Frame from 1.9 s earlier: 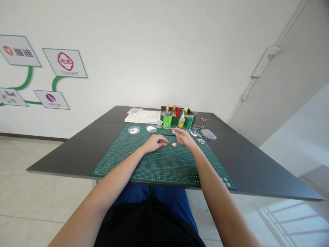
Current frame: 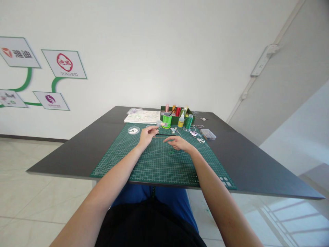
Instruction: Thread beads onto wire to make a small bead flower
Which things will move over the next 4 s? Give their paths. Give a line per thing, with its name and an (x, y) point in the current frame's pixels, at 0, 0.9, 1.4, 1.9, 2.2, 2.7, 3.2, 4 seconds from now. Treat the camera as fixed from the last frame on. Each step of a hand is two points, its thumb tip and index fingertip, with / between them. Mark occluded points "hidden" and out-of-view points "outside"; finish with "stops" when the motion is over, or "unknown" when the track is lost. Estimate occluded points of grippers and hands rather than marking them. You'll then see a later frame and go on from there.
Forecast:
small pink bead flower on green wire stem: (162, 125) (161, 129) (164, 136) (168, 143) (170, 146) (171, 147) (172, 146) (172, 141)
left hand: (159, 131)/(159, 128) (156, 133)/(157, 131) (159, 137)/(161, 136) (162, 144)/(165, 144) (164, 147)/(167, 146) (165, 148)/(168, 147) (166, 146)/(168, 146) (167, 142)/(167, 139)
right hand: (167, 143)/(164, 143) (167, 145)/(162, 146) (168, 143)/(162, 142) (170, 139)/(164, 138) (171, 139)/(165, 137) (171, 137)/(166, 135) (170, 139)/(166, 136) (168, 142)/(165, 140)

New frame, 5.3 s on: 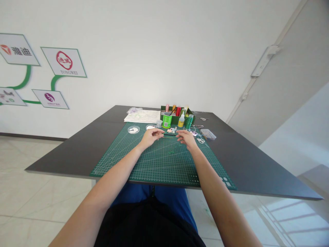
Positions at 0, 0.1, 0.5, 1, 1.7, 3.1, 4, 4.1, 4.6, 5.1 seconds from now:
small pink bead flower on green wire stem: (168, 131) (168, 131) (168, 130) (168, 132) (168, 129) (167, 136) (171, 143) (171, 143) (172, 139) (170, 135)
left hand: (165, 136)/(164, 133) (164, 135)/(164, 133) (164, 136)/(165, 133) (165, 137)/(167, 134) (164, 135)/(165, 132) (162, 139)/(163, 138) (164, 144)/(167, 144) (165, 144)/(167, 144) (166, 141)/(167, 141) (165, 139)/(167, 136)
right hand: (177, 134)/(176, 132) (177, 133)/(177, 131) (166, 140)/(163, 130) (164, 136)/(162, 135) (166, 136)/(163, 135) (169, 140)/(164, 141) (171, 135)/(167, 135) (172, 135)/(167, 135) (171, 138)/(167, 138) (170, 139)/(166, 139)

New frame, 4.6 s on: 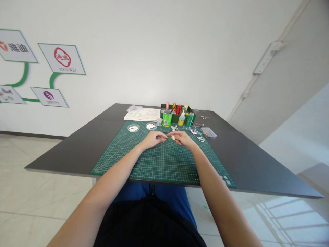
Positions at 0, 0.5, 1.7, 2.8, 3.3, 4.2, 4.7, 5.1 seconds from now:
small pink bead flower on green wire stem: (172, 138) (170, 134) (162, 124) (160, 122) (157, 121) (161, 122) (165, 127) (167, 129)
left hand: (166, 140)/(167, 139) (165, 137)/(167, 134) (160, 131)/(160, 128) (159, 129)/(158, 126) (156, 127)/(156, 124) (159, 129)/(159, 126) (163, 133)/(163, 130) (165, 135)/(165, 132)
right hand: (171, 136)/(167, 136) (170, 138)/(166, 138) (171, 135)/(167, 132) (179, 132)/(179, 129) (183, 127)/(185, 128) (184, 129)/(184, 127) (172, 133)/(171, 126) (164, 139)/(161, 133)

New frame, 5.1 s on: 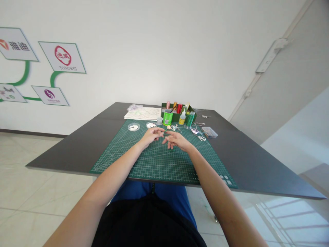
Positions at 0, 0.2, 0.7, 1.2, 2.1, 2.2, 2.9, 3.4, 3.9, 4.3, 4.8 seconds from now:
small pink bead flower on green wire stem: (168, 128) (167, 128) (163, 125) (164, 130) (167, 139) (168, 140) (172, 146) (174, 148) (175, 142) (174, 137) (173, 135)
left hand: (165, 134)/(165, 131) (164, 133)/(165, 131) (160, 131)/(160, 128) (159, 134)/(162, 132) (161, 139)/(164, 140) (161, 140)/(164, 140) (165, 146)/(169, 146) (168, 148)/(170, 147) (169, 143)/(170, 142) (169, 140)/(168, 139) (168, 138)/(167, 137)
right hand: (165, 139)/(162, 132) (166, 137)/(162, 134) (167, 136)/(162, 135) (165, 140)/(160, 139) (170, 135)/(165, 135) (171, 134)/(166, 133) (172, 133)/(167, 132) (172, 132)/(167, 131) (172, 132)/(168, 131) (170, 135)/(167, 135) (169, 136)/(166, 136)

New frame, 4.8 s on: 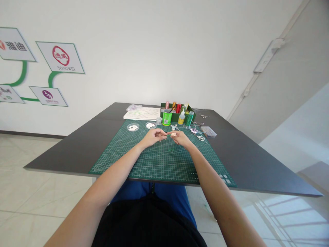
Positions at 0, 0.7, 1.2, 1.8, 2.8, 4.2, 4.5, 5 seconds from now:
small pink bead flower on green wire stem: (172, 134) (169, 128) (166, 125) (162, 124) (165, 132) (170, 145) (171, 145) (172, 143)
left hand: (168, 138)/(166, 137) (165, 134)/(164, 132) (163, 131)/(160, 129) (159, 129)/(159, 127) (158, 134)/(160, 133) (163, 143)/(166, 144) (164, 143)/(166, 144) (166, 142)/(167, 142)
right hand: (169, 136)/(166, 136) (167, 138)/(163, 138) (166, 140)/(162, 140) (166, 142)/(161, 142) (166, 146)/(160, 147) (172, 135)/(165, 133) (173, 134)/(165, 131) (173, 133)/(166, 130)

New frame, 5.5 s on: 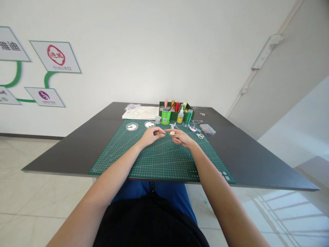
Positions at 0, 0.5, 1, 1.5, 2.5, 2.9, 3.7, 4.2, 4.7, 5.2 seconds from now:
small pink bead flower on green wire stem: (171, 133) (167, 128) (166, 126) (158, 119) (154, 118) (150, 116) (144, 115) (140, 114) (142, 113) (162, 122)
left hand: (166, 136)/(165, 135) (163, 131)/(162, 130) (162, 130)/(162, 129) (157, 126)/(156, 124) (153, 124)/(152, 121) (150, 122)/(149, 120) (145, 120)/(144, 118) (142, 119)/(141, 117) (143, 120)/(142, 117) (159, 128)/(158, 126)
right hand: (169, 136)/(163, 132) (168, 137)/(162, 135) (168, 137)/(162, 136) (174, 129)/(169, 126) (185, 124)/(185, 123) (187, 123)/(187, 123) unknown

